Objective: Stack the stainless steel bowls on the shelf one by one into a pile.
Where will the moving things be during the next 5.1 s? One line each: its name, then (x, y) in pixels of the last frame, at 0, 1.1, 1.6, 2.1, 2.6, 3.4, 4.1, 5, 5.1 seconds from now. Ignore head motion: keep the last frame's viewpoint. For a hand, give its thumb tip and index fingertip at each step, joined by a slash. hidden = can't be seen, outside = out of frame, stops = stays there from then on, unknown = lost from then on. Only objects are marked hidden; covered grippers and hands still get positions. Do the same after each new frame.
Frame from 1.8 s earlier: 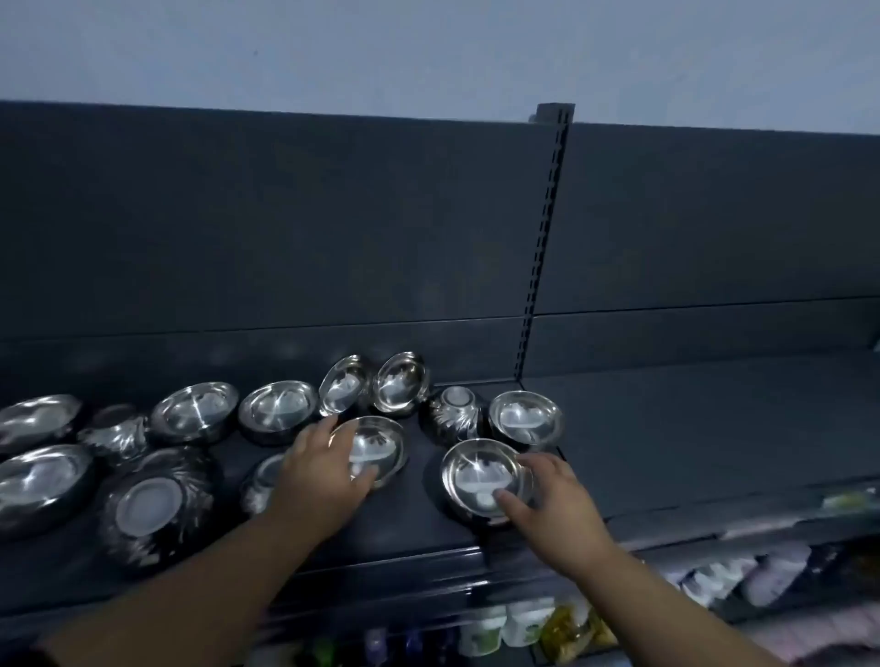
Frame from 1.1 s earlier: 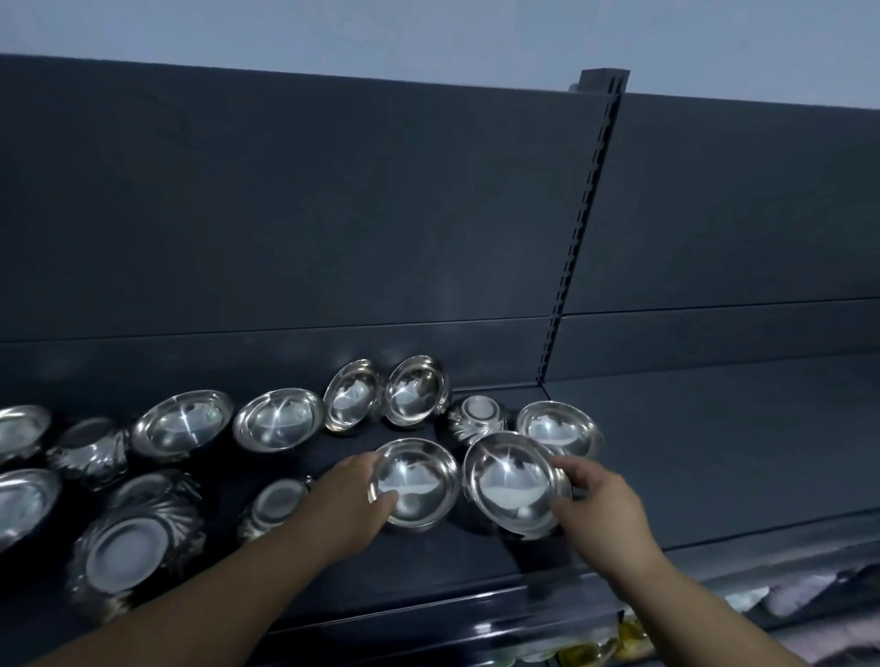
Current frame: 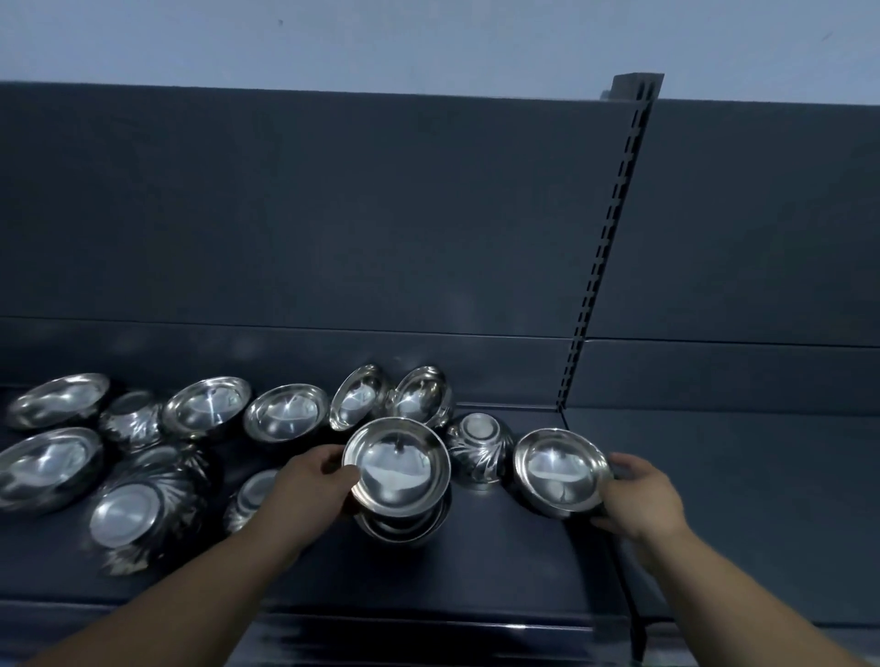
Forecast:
stainless steel bowl: (396, 468) (403, 514) (405, 515) (414, 511) (413, 511) (414, 522) (495, 488) (516, 454) (516, 454)
stainless steel bowl: (403, 520) (403, 520) (403, 520) (403, 520) (403, 520) (403, 520) (494, 499) (515, 468) (515, 468)
stainless steel bowl: (561, 472) (403, 473) (405, 475) (413, 469) (412, 469) (414, 509) (496, 475) (519, 441) (519, 441)
stainless steel bowl: (478, 446) (478, 446) (469, 442) (505, 436) (481, 397) (413, 457) (497, 427) (519, 404) (519, 404)
left hand: (357, 471)/(364, 456) (364, 462)/(363, 449) (360, 471)/(363, 454) (372, 466)/(376, 449) (374, 476)/(373, 449) (379, 482)/(371, 442) (467, 454)/(463, 421) (426, 508)/(412, 461) (394, 513)/(381, 467)
right hand: (594, 476)/(602, 459) (454, 442)/(456, 436) (452, 483)/(470, 406) (487, 468)/(518, 401) (493, 390)/(473, 415) (440, 410)/(444, 423) (520, 443)/(530, 419) (486, 523)/(497, 495) (460, 529)/(471, 496)

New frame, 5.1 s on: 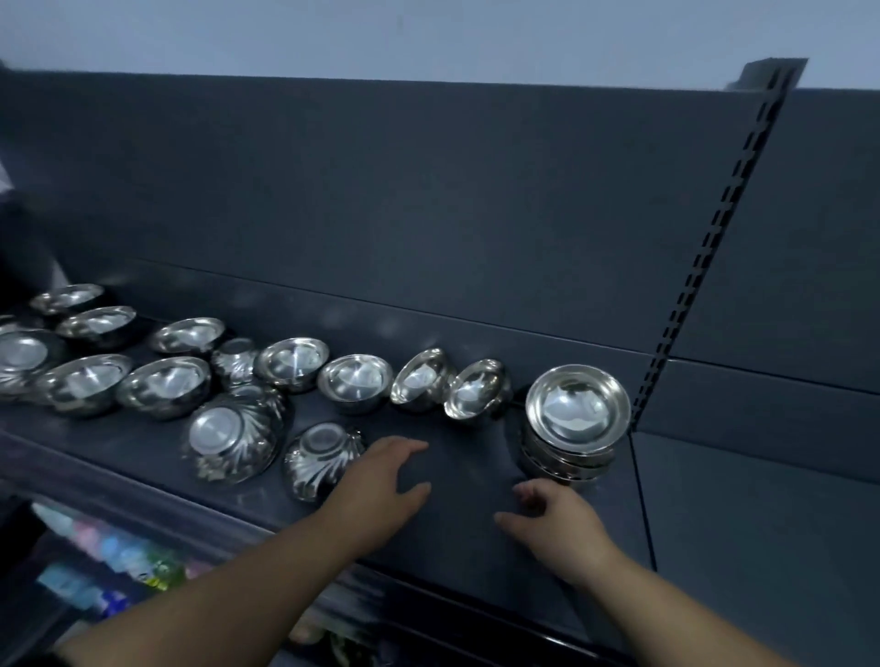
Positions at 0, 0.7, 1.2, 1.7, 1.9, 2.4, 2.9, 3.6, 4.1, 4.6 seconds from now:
stainless steel bowl: (323, 459) (331, 461) (331, 459) (336, 442) (318, 440) (356, 431) (363, 438) (358, 433) (350, 459) (350, 459)
stainless steel bowl: (421, 380) (421, 380) (421, 380) (421, 380) (421, 380) (421, 380) (413, 374) (414, 362) (344, 400) (332, 403)
stainless steel bowl: (228, 439) (225, 428) (227, 432) (207, 413) stops
left hand: (429, 486)/(425, 441) (237, 463)/(227, 379) (234, 467)/(246, 384) (242, 430)/(256, 372) (283, 400)/(297, 361) (312, 421)/(320, 414) (325, 432)/(326, 429) (327, 440)/(334, 426) (326, 409)/(333, 409) (332, 435)/(343, 403)
right hand: (492, 520)/(510, 492) (288, 476)/(333, 411) (284, 475)/(340, 408) (352, 402)/(319, 443) (337, 394)/(300, 441) (437, 404)/(435, 426) (419, 377)/(439, 394) (449, 376)/(447, 382) (400, 403)/(401, 423) (458, 402)/(458, 423)

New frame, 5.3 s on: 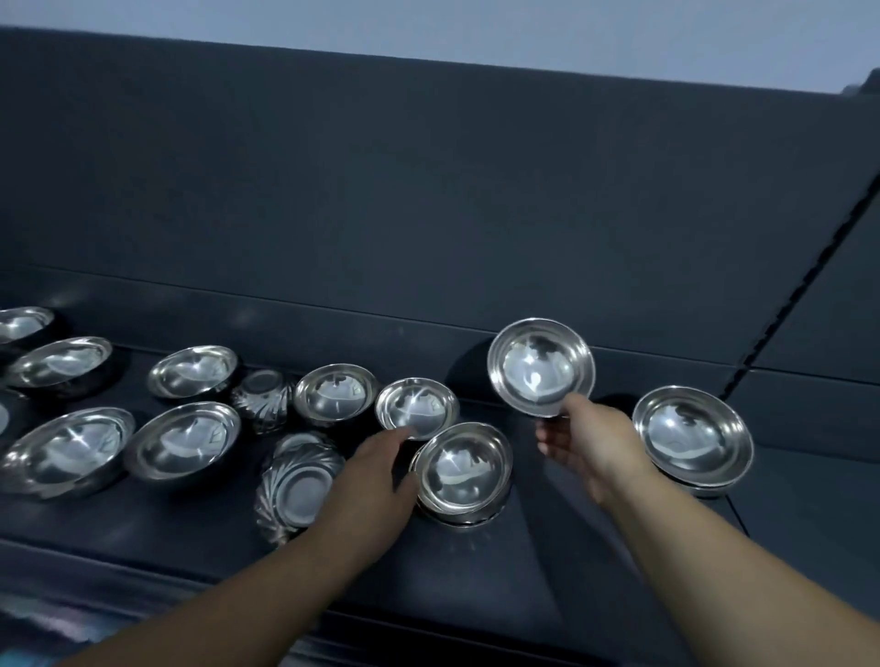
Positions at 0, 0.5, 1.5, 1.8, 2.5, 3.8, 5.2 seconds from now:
stainless steel bowl: (462, 516) (462, 516) (462, 516) (462, 516) (462, 516) (552, 476) (518, 463)
stainless steel bowl: (462, 469) (462, 469) (462, 469) (462, 469) (462, 469) (565, 462) (522, 449)
stainless steel bowl: (540, 367) (460, 450) (460, 483) (460, 483) (460, 483) (565, 447) (527, 434)
stainless steel bowl: (298, 495) (307, 504) (403, 424) (451, 418) (461, 406) (555, 404) (535, 401)
stainless steel bowl: (181, 443) (181, 443) (181, 443) (181, 443) (181, 443) (181, 443) (143, 430)
stainless steel bowl: (305, 448) (305, 448) (305, 448) (305, 448) (305, 448) (305, 448) (279, 471)
left hand: (418, 472)/(412, 423) (340, 540)/(333, 434) (434, 467)/(380, 356) (466, 411)/(437, 387) (422, 407)/(426, 376) (525, 435)/(515, 408) (213, 465)/(236, 445)
right hand: (557, 406)/(541, 410) (510, 453)/(505, 474) (497, 411)/(500, 412) (473, 428)/(465, 415) (496, 428)/(492, 420) (562, 489)/(578, 439) (251, 504)/(308, 417)

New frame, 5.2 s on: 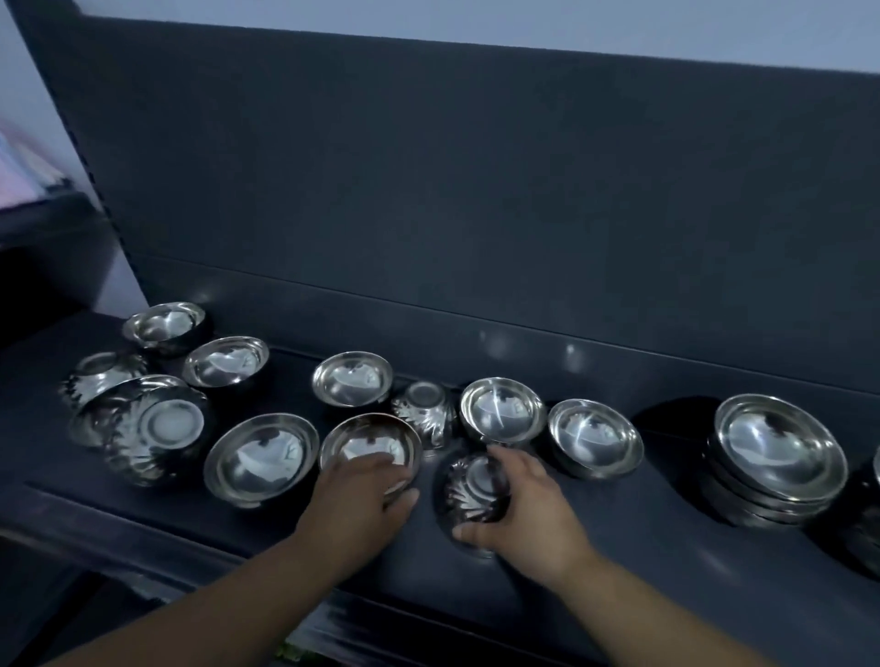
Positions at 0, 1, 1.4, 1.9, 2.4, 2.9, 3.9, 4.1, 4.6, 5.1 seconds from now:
stainless steel bowl: (370, 451) (435, 468) (455, 487) (455, 487) (455, 487) (455, 487) (455, 487) (455, 487) (529, 483) (607, 473)
stainless steel bowl: (476, 498) (534, 477) (499, 461) (435, 422) (415, 445) (431, 489) (466, 482) (473, 478) (508, 475) (598, 461)
stainless steel bowl: (594, 437) (594, 437) (594, 437) (604, 440) (484, 412) (433, 444) (469, 442) (477, 459) (512, 459) (605, 447)
stainless steel bowl: (502, 411) (502, 411) (502, 411) (502, 411) (502, 411) (502, 411) (506, 377) (482, 417) (516, 418) (611, 408)
left hand: (416, 488)/(415, 462) (457, 494)/(461, 478) (465, 424)/(485, 408) (395, 421)/(409, 413) (378, 429)/(381, 427) (376, 423)/(393, 432) (424, 429)/(431, 429) (427, 401)/(444, 410) (473, 415)/(469, 403) (574, 415)/(571, 405)
right hand: (454, 532)/(489, 439) (521, 490)/(542, 442) (540, 416)/(492, 465) (618, 481)/(599, 475) (526, 433)/(506, 445) (480, 444)/(467, 464) (538, 404)/(527, 413) (527, 425)/(521, 439) (564, 421)/(550, 425) (637, 475)/(641, 438)

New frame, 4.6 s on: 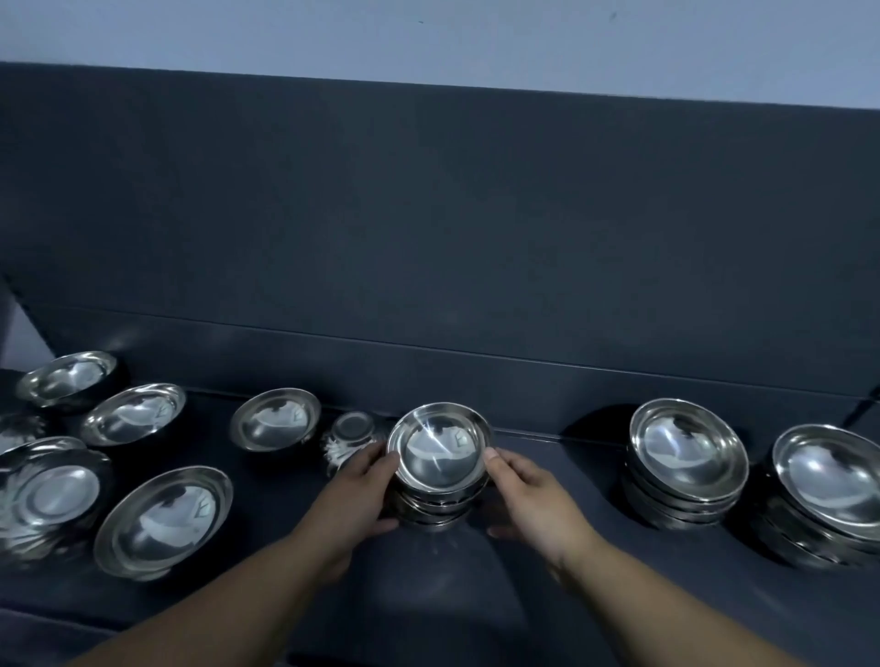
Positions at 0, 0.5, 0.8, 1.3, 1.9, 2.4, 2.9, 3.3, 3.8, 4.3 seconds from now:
stainless steel bowl: (436, 521) (533, 493) (533, 484) stops
stainless steel bowl: (437, 506) (528, 480) (537, 470) stops
stainless steel bowl: (439, 490) (532, 465) (542, 453) stops
stainless steel bowl: (440, 447) (535, 426) (547, 422) stops
stainless steel bowl: (164, 521) (164, 521) (164, 521) (164, 521) (154, 522) (185, 517) (88, 533) (88, 533) (88, 533) (146, 535)
stainless steel bowl: (51, 505) (51, 505) (51, 505) (51, 505) (60, 491) (76, 491) (124, 439) (212, 456) (226, 495) (236, 495)
left hand: (396, 449)/(395, 435) (499, 437)/(497, 426) (502, 445)/(486, 428) (357, 505)/(330, 447) (87, 505)/(66, 456) (105, 536)/(88, 425) (146, 473)/(110, 380) (158, 409)/(214, 427) (171, 477)/(192, 469) (198, 474)/(216, 464)
right hand: (483, 447)/(474, 451) (563, 491)/(565, 454) (562, 518)/(565, 506) (432, 538)/(436, 513) (207, 506)/(237, 502) (270, 501)/(283, 492) (240, 460)/(248, 430) (269, 429)/(256, 452) (299, 437)/(304, 437) (323, 491)/(361, 403)

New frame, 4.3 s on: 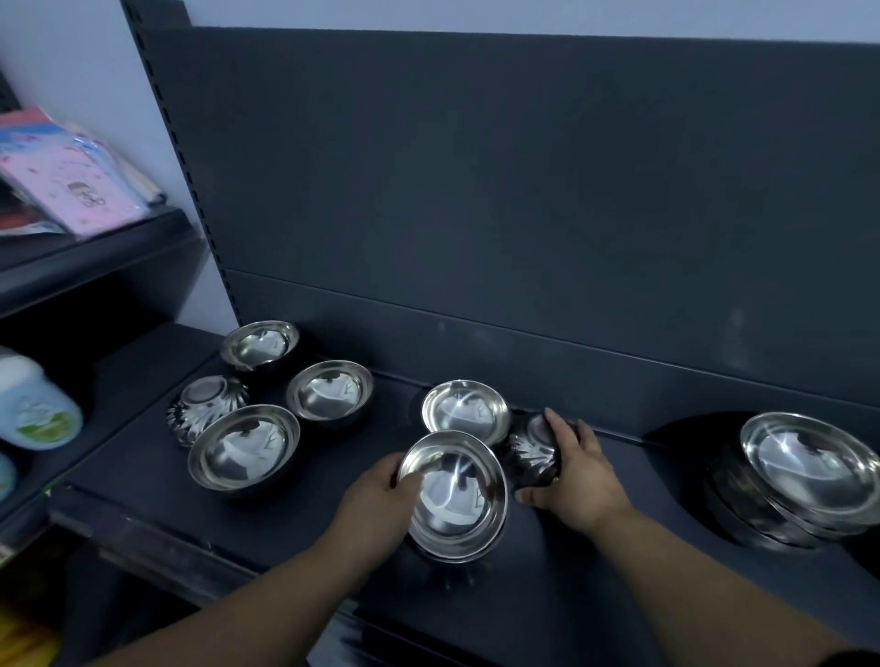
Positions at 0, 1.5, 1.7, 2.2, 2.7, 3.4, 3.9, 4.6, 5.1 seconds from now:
stainless steel bowl: (454, 551) (457, 537) (455, 537) (489, 541) (489, 541) (615, 515) (616, 502) hidden hidden
stainless steel bowl: (451, 494) (455, 523) (454, 525) (485, 532) (498, 522) (617, 501) (617, 489) hidden hidden
stainless steel bowl: (536, 448) (455, 468) (454, 472) (489, 483) (494, 501) (616, 481) (619, 471) hidden hidden
stainless steel bowl: (465, 411) (466, 401) (470, 404) (539, 386) (513, 463) (624, 441) (627, 433) hidden hidden
left hand: (418, 468)/(427, 458) (405, 436)/(419, 433) (410, 437)/(421, 436) (453, 447)/(454, 443) (456, 442)/(464, 430) (573, 442)/(567, 421) (560, 485)/(538, 454) (229, 436)/(231, 399) (173, 429)/(177, 388)
right hand: (515, 497)/(549, 407) (491, 420)/(501, 417) (504, 430)/(495, 430) (576, 409)/(562, 408) (558, 421)/(564, 453) (683, 461)/(675, 441) (633, 553)/(644, 542) (321, 466)/(354, 431) (269, 449)/(289, 448)

